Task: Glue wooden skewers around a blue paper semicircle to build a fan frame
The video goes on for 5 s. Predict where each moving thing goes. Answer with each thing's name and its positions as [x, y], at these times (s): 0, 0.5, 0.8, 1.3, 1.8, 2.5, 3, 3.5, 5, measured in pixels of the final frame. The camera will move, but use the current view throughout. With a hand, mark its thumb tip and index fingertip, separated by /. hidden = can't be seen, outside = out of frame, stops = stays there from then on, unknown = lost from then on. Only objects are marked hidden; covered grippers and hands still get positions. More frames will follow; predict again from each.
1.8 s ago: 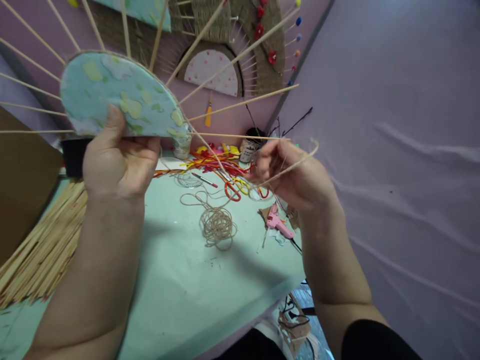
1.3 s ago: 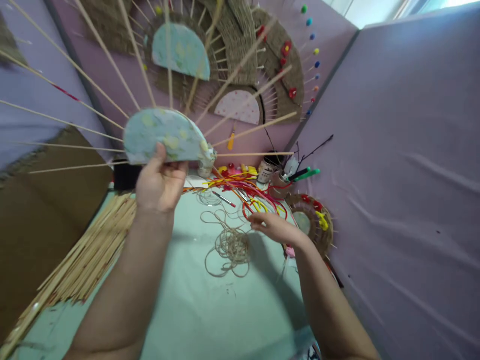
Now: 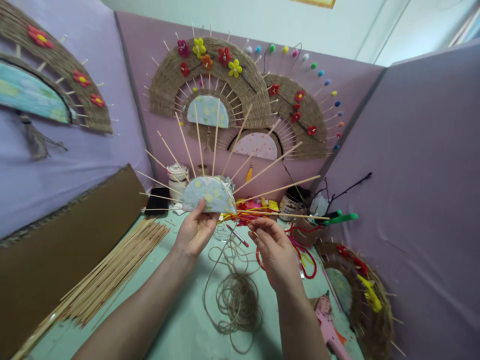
blue semicircle fan frame with skewers: [209, 195] [216, 200] [215, 199] [217, 198] [208, 191] [202, 188] [190, 182] [187, 181] [212, 193]
pink hot glue gun: [326, 322] [326, 322] [326, 322] [326, 322] [326, 322] [326, 322] [326, 322] hidden [331, 310]
left hand: [203, 200]/[202, 187] [214, 205]/[211, 192] [215, 205]/[214, 194] [213, 203]/[218, 194] [199, 199]/[208, 188] [193, 195]/[205, 184] [180, 189]/[188, 177] [176, 188]/[183, 174] [205, 199]/[210, 192]
right hand: [257, 227]/[258, 222] [242, 232]/[242, 232] [236, 233]/[232, 237] [222, 247]/[219, 247] [260, 226]/[260, 222] [272, 223]/[275, 225] [298, 231]/[302, 234] [312, 230]/[318, 233] [332, 322]/[319, 327]

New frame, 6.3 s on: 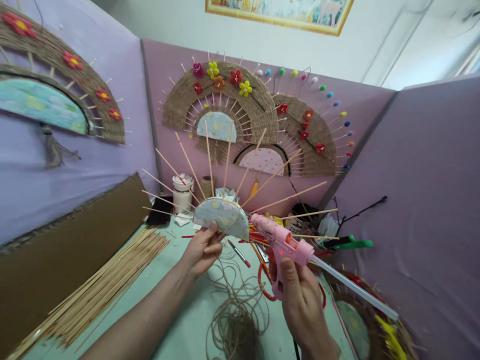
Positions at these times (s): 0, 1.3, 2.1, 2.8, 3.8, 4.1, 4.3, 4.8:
blue semicircle fan frame with skewers: [222, 217] [223, 218] [220, 215] [217, 212] [212, 209] stops
pink hot glue gun: [282, 246] [280, 247] [278, 247] [272, 251] [265, 249] stops
left hand: [217, 220]/[218, 213] [218, 221]/[219, 211] [214, 219]/[216, 211] [212, 215]/[214, 207] [207, 213]/[209, 206] [206, 213]/[208, 207] [205, 213]/[208, 208] [203, 211]/[208, 207]
right hand: [284, 258]/[269, 262] [284, 255]/[266, 253] [286, 256]/[267, 257] [285, 255]/[273, 280] [279, 254]/[270, 279] [280, 254]/[269, 275] [277, 255]/[267, 274] [276, 256]/[264, 268]

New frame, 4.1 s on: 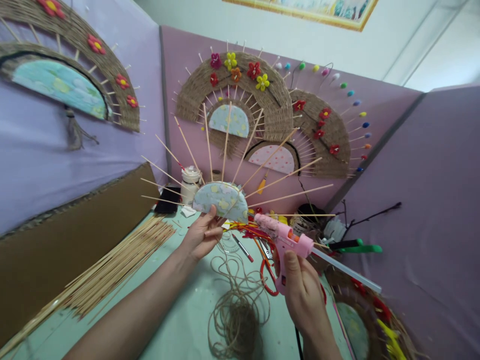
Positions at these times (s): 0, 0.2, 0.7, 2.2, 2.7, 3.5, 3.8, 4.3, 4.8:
loose bundle of jute twine: [239, 316] [239, 316] [239, 315] [238, 314] [239, 315] [243, 318] [243, 320] [234, 329] [237, 321]
pink hot glue gun: [284, 240] [283, 241] [282, 239] [281, 241] [278, 240] [289, 320] [329, 355] [327, 358] outside
left hand: [215, 205]/[217, 200] [214, 205]/[217, 200] [211, 203]/[217, 199] [211, 202]/[214, 197] [210, 201]/[212, 201] [210, 197]/[219, 191] [213, 200]/[223, 190] [215, 202]/[215, 192] [217, 203]/[213, 193]
right hand: [289, 250]/[275, 270] [286, 250]/[273, 269] [285, 251]/[270, 262] [284, 249]/[275, 272] [282, 250]/[274, 273] [288, 326]/[287, 334] outside [261, 273]/[269, 251] [269, 230]/[264, 234]

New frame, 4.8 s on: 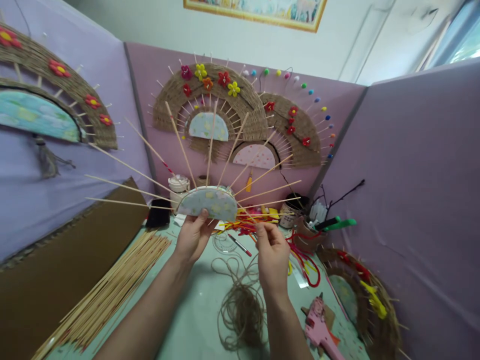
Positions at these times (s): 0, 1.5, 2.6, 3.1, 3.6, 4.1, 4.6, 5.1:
blue semicircle fan frame with skewers: [207, 203] [212, 205] [208, 203] [209, 204] [210, 205] [210, 203] [211, 209] [217, 211]
left hand: [207, 207]/[202, 198] [211, 207]/[207, 200] [206, 206]/[203, 198] [207, 206]/[204, 199] [208, 208]/[205, 200] [207, 207]/[206, 198] [214, 215]/[208, 200] [220, 217]/[215, 203]
right hand: [258, 223]/[255, 228] [247, 226]/[246, 241] [242, 229]/[235, 240] [240, 230]/[236, 242] [237, 230]/[235, 243] [230, 237]/[228, 242] [251, 234]/[249, 228] [247, 233]/[246, 217]

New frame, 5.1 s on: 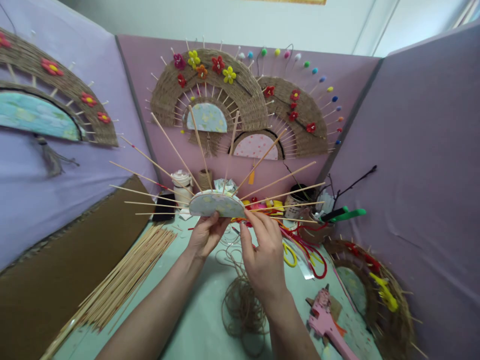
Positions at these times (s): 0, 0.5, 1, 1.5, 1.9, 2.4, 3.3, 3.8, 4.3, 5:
blue semicircle fan frame with skewers: [217, 204] [219, 205] [219, 206] [219, 205] [215, 200] [219, 202] [224, 210] [226, 212] [226, 212] [210, 196]
left hand: [220, 210]/[215, 196] [222, 211]/[217, 201] [223, 212]/[219, 203] [223, 211]/[218, 201] [215, 207]/[213, 195] [222, 210]/[216, 200] [233, 218]/[227, 207] [234, 220]/[230, 209] [235, 219]/[230, 208] [211, 202]/[206, 192]
right hand: [245, 225]/[244, 209] [244, 226]/[244, 208] [244, 224]/[244, 209] [247, 224]/[245, 211] [256, 224]/[260, 206] [250, 226]/[254, 205] [242, 230]/[246, 204] [241, 232]/[244, 207] [242, 233]/[244, 208] [247, 223]/[246, 220]

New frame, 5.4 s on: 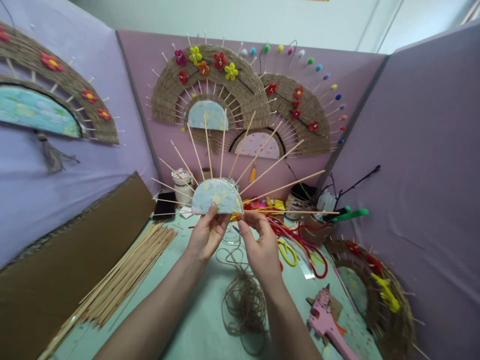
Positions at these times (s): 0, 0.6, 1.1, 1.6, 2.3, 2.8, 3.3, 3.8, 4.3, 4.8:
blue semicircle fan frame with skewers: [217, 197] [223, 199] [225, 201] [229, 206] [234, 208] [229, 207] [232, 205] [239, 211] [246, 222] [237, 218]
left hand: [215, 202]/[214, 192] [218, 206]/[220, 194] [218, 207]/[222, 196] [227, 208]/[227, 199] [234, 226]/[246, 206] [232, 227]/[230, 202] [226, 221]/[222, 208] [235, 229]/[232, 212] [243, 239]/[238, 213] [237, 227]/[237, 206]
right hand: [241, 220]/[243, 215] [238, 226]/[239, 216] [229, 235]/[240, 209] [238, 222]/[239, 213] [247, 219]/[244, 217] [223, 244]/[230, 230] [239, 236]/[238, 241] [250, 227]/[248, 229] [255, 228]/[254, 229] [243, 231]/[242, 233]

